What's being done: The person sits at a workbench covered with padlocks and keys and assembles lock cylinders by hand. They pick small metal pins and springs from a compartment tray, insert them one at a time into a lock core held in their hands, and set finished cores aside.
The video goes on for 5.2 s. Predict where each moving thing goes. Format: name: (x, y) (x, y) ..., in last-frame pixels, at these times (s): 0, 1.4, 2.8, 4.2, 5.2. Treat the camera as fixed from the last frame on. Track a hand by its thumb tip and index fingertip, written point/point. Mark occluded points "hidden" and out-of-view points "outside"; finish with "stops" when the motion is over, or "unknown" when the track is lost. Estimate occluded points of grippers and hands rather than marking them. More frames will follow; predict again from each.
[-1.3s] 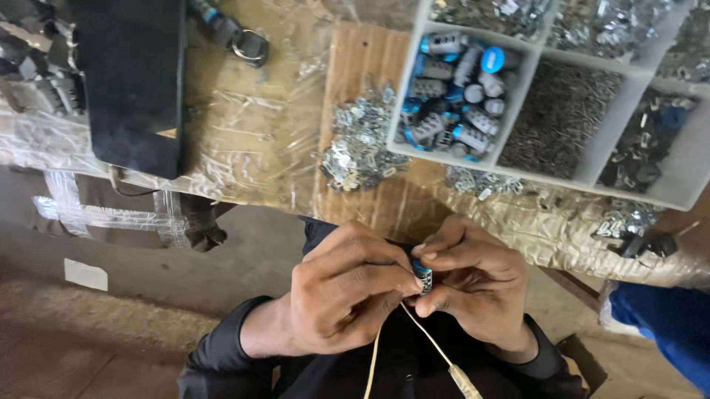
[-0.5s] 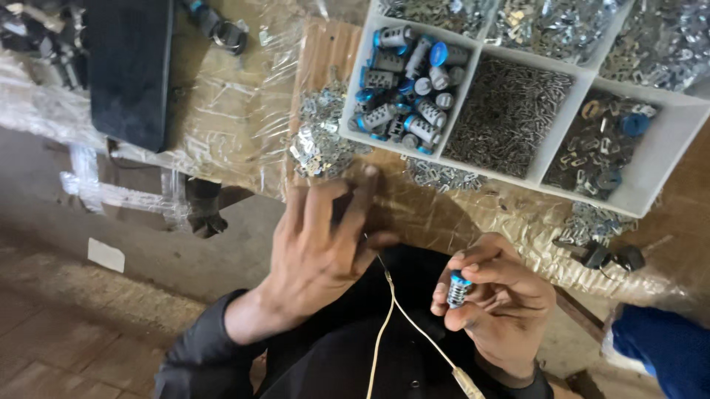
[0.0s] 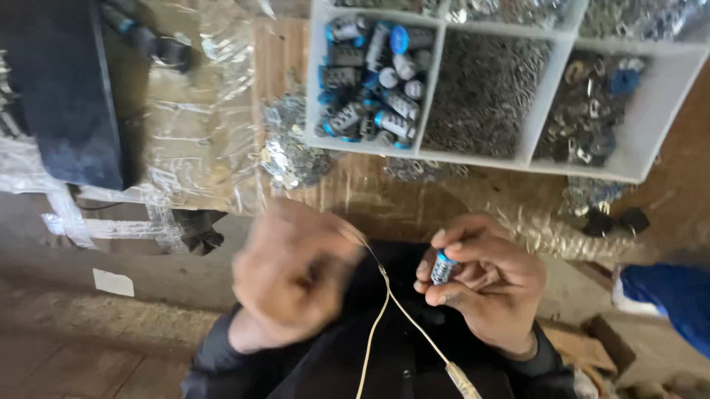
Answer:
pair of black-headed keys on a ring: (616, 223) (616, 223) (465, 257) hidden hidden
left hand: (353, 241)/(358, 238) (436, 299)/(451, 289) (453, 265)/(474, 241) (371, 303)/(410, 270) (482, 326)/(507, 255)
right hand: (433, 292)/(452, 249) (445, 301)/(454, 262) (468, 266)/(465, 239) (425, 277)/(426, 259) (431, 290)/(440, 237)

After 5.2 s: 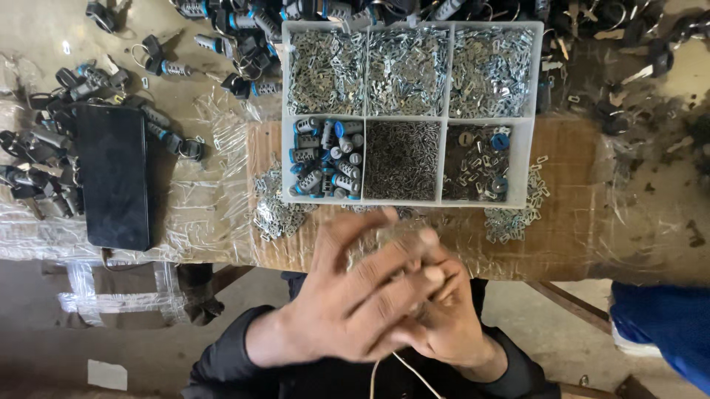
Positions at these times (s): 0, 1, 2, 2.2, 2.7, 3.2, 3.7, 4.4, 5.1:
grey lock core with blue cap: hidden hidden (462, 131) (442, 151) (442, 154) (439, 160) (445, 144) (447, 147) (442, 153)
left hand: (422, 331)/(428, 269) (259, 133)/(217, 70) (391, 163)/(390, 150) (403, 171)/(401, 151) (417, 168)/(415, 150) (420, 178)/(413, 158) (413, 167)/(408, 149) (429, 160)/(418, 149) (411, 165)/(409, 149)
right hand: (394, 315)/(402, 273) (432, 279)/(430, 220) (479, 124)/(465, 106) (442, 161)/(444, 121) (440, 169)/(452, 136) (441, 174)/(445, 152) (447, 160)/(456, 120) (446, 165)/(455, 132) (445, 162)/(454, 135)

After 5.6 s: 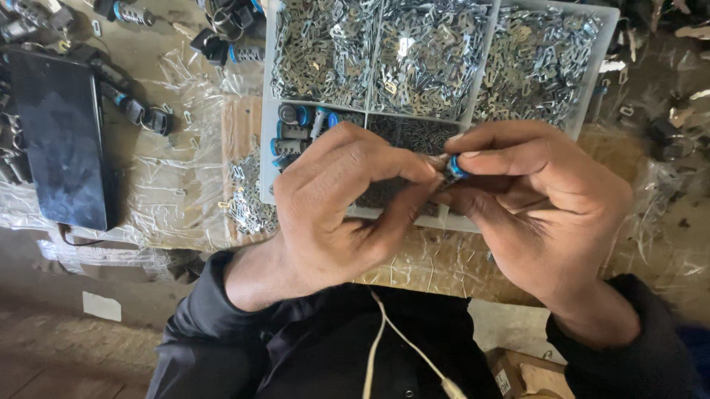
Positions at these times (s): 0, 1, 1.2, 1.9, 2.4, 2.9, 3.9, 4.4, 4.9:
grey lock core with blue cap: (453, 170) (458, 169) (457, 167) (462, 179) (473, 152) (462, 174) (488, 142) (628, 311) (492, 333)
left hand: (428, 181)/(420, 166) (427, 174)/(408, 164) (425, 176)/(405, 159) (426, 185)/(399, 177) (416, 159)/(422, 144) (431, 179)/(411, 171) (410, 170)/(424, 149) (405, 211)/(436, 197) outside
right hand: (456, 182)/(469, 160) (456, 185)/(473, 152) (455, 181)/(471, 149) (455, 192)/(473, 163) (460, 175)/(485, 130) (457, 189)/(479, 158) (476, 171)/(511, 112) (591, 324)/(656, 288) (477, 349)/(506, 328)

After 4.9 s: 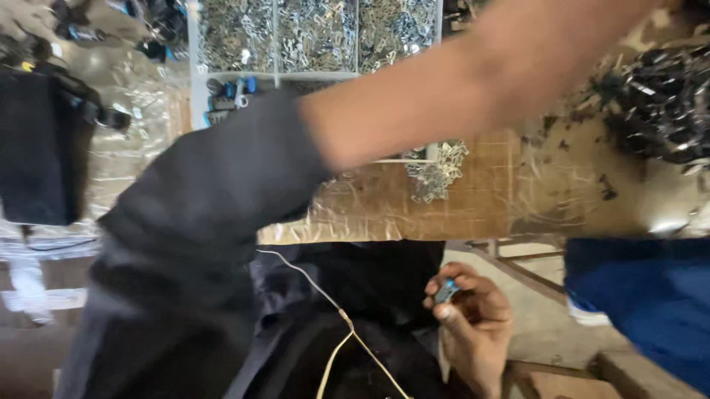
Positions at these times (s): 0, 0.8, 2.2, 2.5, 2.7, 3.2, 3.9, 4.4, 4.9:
grey lock core with blue cap: (446, 292) (505, 232) (415, 290) (399, 289) (377, 290) (431, 293) (345, 271) (309, 296) (352, 271)
left hand: (566, 81)/(577, 60) (400, 244)/(425, 214) (342, 264)/(348, 253) (373, 292)/(380, 268) (367, 304)/(372, 278) (386, 255)/(394, 227) (308, 270)/(302, 252) (288, 288)/(288, 256) (255, 241)/(248, 203)
right hand: (437, 311)/(457, 283) (498, 257)/(537, 233) (406, 310)/(425, 272) (400, 306)/(408, 278) (384, 319)/(387, 292) (425, 306)/(438, 276) (348, 289)/(354, 257) (315, 308)/(315, 274) (349, 292)/(354, 256)

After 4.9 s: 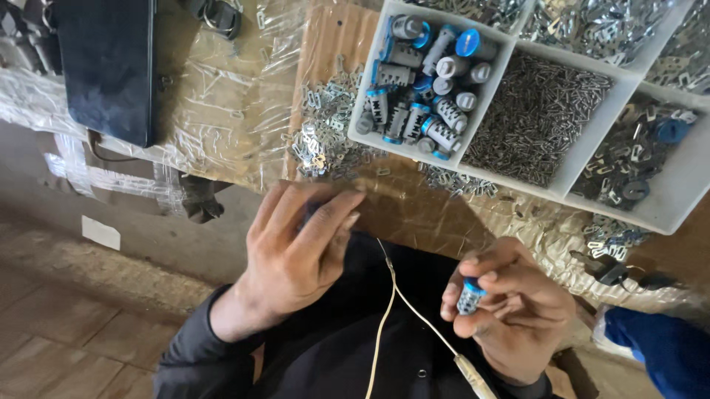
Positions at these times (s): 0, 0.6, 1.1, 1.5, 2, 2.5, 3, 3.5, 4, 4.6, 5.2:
grey lock core with blue cap: (469, 296) (443, 276) (400, 294) (433, 280) (456, 306) (489, 304) (482, 306) (469, 293) (473, 293) (465, 317) (562, 348)
left hand: (358, 218)/(370, 179) (407, 281)/(412, 274) (388, 294)/(400, 284) (357, 238)/(359, 200) (392, 275)/(402, 279) (477, 329)/(501, 320) (480, 309)/(497, 306) (471, 307)/(476, 293) (466, 302)/(474, 290) (460, 320)/(480, 290) (504, 288)/(529, 245)
right hand: (460, 318)/(476, 280) (440, 297)/(459, 259) (404, 312)/(405, 278) (430, 299)/(440, 260) (450, 326)/(469, 288) (477, 324)/(493, 296) (470, 331)/(490, 298) (456, 320)/(480, 283) (461, 321)/(482, 282) (460, 344)/(484, 310) (546, 373)/(584, 352)

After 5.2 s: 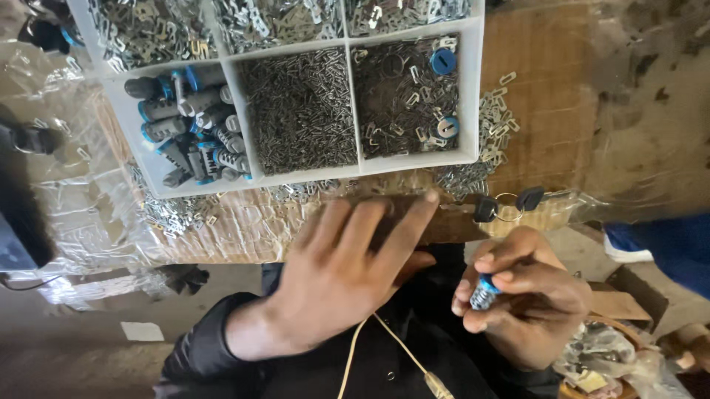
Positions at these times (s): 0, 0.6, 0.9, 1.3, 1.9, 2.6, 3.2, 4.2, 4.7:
grey lock core with blue cap: (484, 293) (407, 267) (368, 286) (397, 278) (396, 266) (393, 268) (367, 295) (360, 279) hidden
pair of black-headed keys on a ring: (507, 205) (507, 205) (507, 205) (507, 205) (507, 205) (507, 205) (507, 205) (293, 317) hidden
left hand: (412, 257)/(411, 207) (367, 284)/(362, 280) (340, 318)/(339, 295) (330, 250)/(313, 211) (301, 239)/(301, 225) (296, 273)/(285, 263) (357, 319)/(356, 293) (307, 313)/(296, 299) (185, 176)/(147, 146)
right hand: (478, 324)/(502, 289) (401, 294)/(414, 252) (372, 315)/(371, 277) (398, 306)/(406, 263) (393, 285)/(401, 244) (387, 290)/(398, 250) (372, 313)/(368, 275) (370, 282)/(369, 260) (357, 253)/(360, 177)

